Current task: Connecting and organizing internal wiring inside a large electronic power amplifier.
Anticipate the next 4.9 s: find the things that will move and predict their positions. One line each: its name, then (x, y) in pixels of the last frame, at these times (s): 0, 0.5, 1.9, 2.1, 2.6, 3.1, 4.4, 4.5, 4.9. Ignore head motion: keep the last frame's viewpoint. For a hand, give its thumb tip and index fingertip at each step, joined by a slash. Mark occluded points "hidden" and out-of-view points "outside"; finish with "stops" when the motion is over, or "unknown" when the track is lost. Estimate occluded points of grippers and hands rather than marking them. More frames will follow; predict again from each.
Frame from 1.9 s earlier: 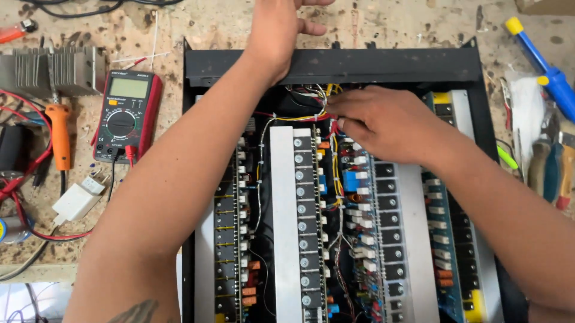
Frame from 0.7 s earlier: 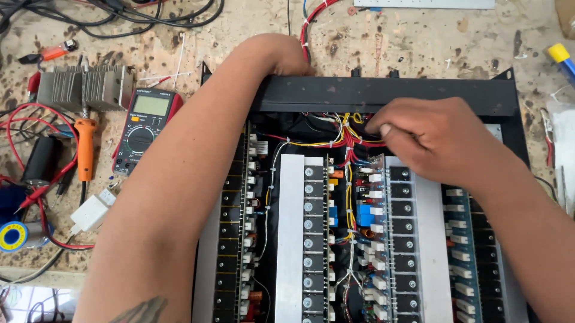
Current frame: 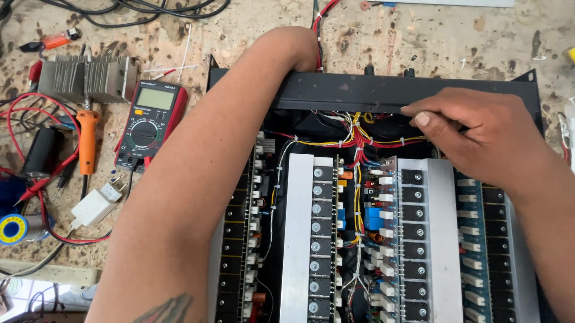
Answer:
left hand: (301, 69)/(303, 71) (303, 87)/(302, 83) (302, 72)/(303, 73) (302, 71)/(303, 74) (302, 72)/(302, 72) (302, 68)/(302, 69) (322, 138)/(295, 146) (326, 133)/(289, 152) (330, 131)/(283, 165)
right hand: (421, 119)/(408, 111) (410, 135)/(398, 124) (407, 136)/(392, 130) (402, 135)/(385, 131) (387, 127)/(373, 138) (388, 131)/(373, 136) (382, 137)/(373, 134) (381, 137)/(374, 134) (393, 132)/(379, 140)

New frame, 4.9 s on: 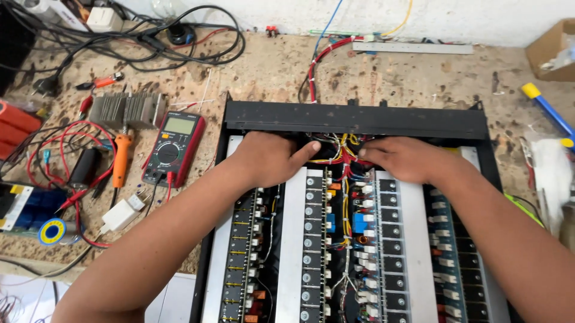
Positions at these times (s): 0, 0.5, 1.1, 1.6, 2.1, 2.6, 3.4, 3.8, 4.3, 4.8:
thin black wire with stripped end: hidden hidden (331, 142) (339, 145) (332, 141) (330, 126) (279, 110) (283, 109) (305, 124) (322, 139)
left hand: (316, 145)/(281, 175) (315, 134)/(280, 173) (309, 154)/(317, 149) (325, 147)/(330, 150) (317, 130)/(317, 133) (286, 122)/(302, 118) (244, 92)/(241, 79) (249, 87)/(240, 83) (290, 119)/(281, 120) (305, 136)/(302, 128)
right hand: (371, 149)/(362, 157) (366, 148)/(358, 156) (368, 148)/(360, 155) (354, 158)/(345, 142) (343, 152)/(356, 160) (349, 142)/(352, 141) (398, 106)/(393, 100) (378, 123)/(375, 117) (351, 150)/(336, 126) (337, 162)/(328, 154)

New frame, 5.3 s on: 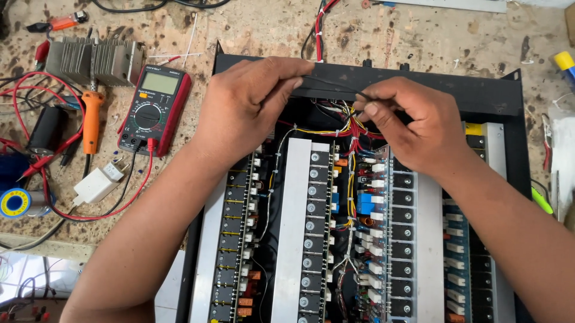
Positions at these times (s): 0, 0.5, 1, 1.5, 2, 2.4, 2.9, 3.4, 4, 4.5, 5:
thin black wire with stripped end: (334, 85) (336, 87) (335, 89) (335, 89) (335, 89) (334, 95) (357, 103) (371, 103) (370, 115) (364, 108) (360, 109)
left hand: (297, 81)/(308, 67) (298, 81)/(303, 68) (300, 80)/(300, 66) (297, 81)/(302, 70) (306, 91)/(305, 74) (312, 102)/(313, 83) (359, 102)/(361, 94) (363, 114)/(357, 105) (368, 123)/(364, 109) (360, 115)/(344, 111) (356, 114)/(337, 117)
right hand: (369, 109)/(363, 100) (368, 116)/(359, 103) (369, 118)/(360, 105) (369, 113)/(360, 103) (371, 109)/(362, 99) (361, 116)/(354, 102) (357, 118)/(351, 116) (388, 107)/(380, 97) (384, 116)/(374, 111) (379, 110)/(370, 102) (367, 116)/(371, 109)

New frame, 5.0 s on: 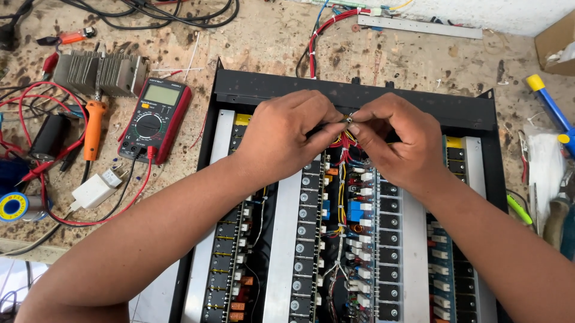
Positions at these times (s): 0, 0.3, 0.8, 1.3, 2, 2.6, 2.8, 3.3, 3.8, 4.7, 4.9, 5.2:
thin black wire with stripped end: (348, 120) (350, 122) (352, 128) (352, 133) (359, 113) (354, 125) (353, 126) (351, 124) (313, 90) (325, 93) (327, 92) (345, 76)
left hand: (343, 124)/(326, 127) (348, 128)/(337, 124) (348, 131)/(338, 127) (347, 130)/(356, 123) (342, 127)/(348, 115) (348, 132)/(351, 127) (346, 131)/(351, 126) (341, 127)/(345, 119) (316, 94)/(315, 89) (303, 82)/(309, 81) (307, 87)/(308, 84) (289, 73)/(294, 81)
right hand: (354, 126)/(358, 120) (356, 126)/(358, 122) (358, 127)/(357, 127) (358, 132)/(351, 133) (373, 116)/(371, 120) (361, 129)/(360, 125) (355, 137)/(359, 120) (363, 121)/(365, 121) (361, 115)/(358, 110) (346, 121)/(342, 116) (348, 121)/(344, 115) (356, 119)/(352, 118)

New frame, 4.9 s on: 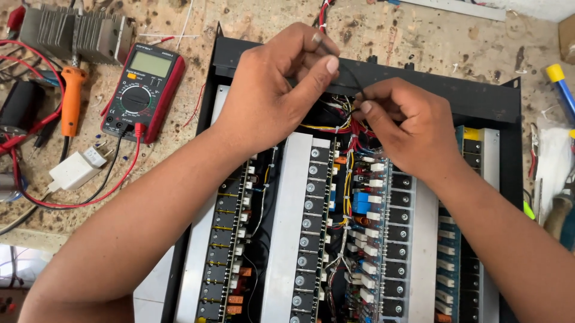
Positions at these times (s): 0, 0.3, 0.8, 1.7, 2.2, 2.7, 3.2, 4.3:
thin black wire with stripped end: (349, 72) (369, 54) (335, 121) hidden hidden hidden hidden hidden
left hand: (330, 64)/(330, 61) (308, 45)/(312, 56) (250, 5)/(266, 16) (251, 10)/(256, 25) (249, 10)/(256, 24) (250, 16)/(256, 31) (251, 21)/(256, 36) (255, 28)/(258, 38)
right hand: (366, 107)/(362, 99) (376, 105)/(372, 103) (350, 132)/(351, 135) (334, 122)/(343, 129) (335, 120)/(344, 131) (355, 128)/(339, 130) (361, 134)/(341, 129) (362, 129)/(344, 123)

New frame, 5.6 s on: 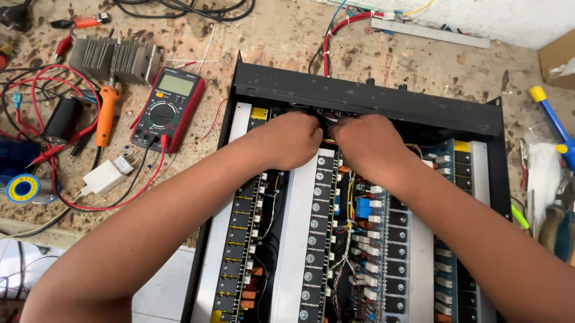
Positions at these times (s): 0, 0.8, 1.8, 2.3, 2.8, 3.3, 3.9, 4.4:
thin black wire with stripped end: (326, 124) (327, 127) (331, 130) (335, 129) (337, 128) (335, 128) (332, 127) (322, 123)
left hand: (321, 127)/(313, 142) (323, 132)/(317, 139) (323, 133)/(310, 146) (323, 131)/(318, 133) (338, 129)/(333, 135) (346, 131)/(336, 129) (322, 134)/(315, 148) (313, 65)/(305, 73)
right hand: (350, 146)/(342, 141) (349, 150)/(347, 150) (347, 159)/(349, 150) (350, 156)/(348, 150) (346, 152)/(350, 152) (347, 152)/(356, 160) (350, 158)/(340, 147) (349, 161)/(320, 130)

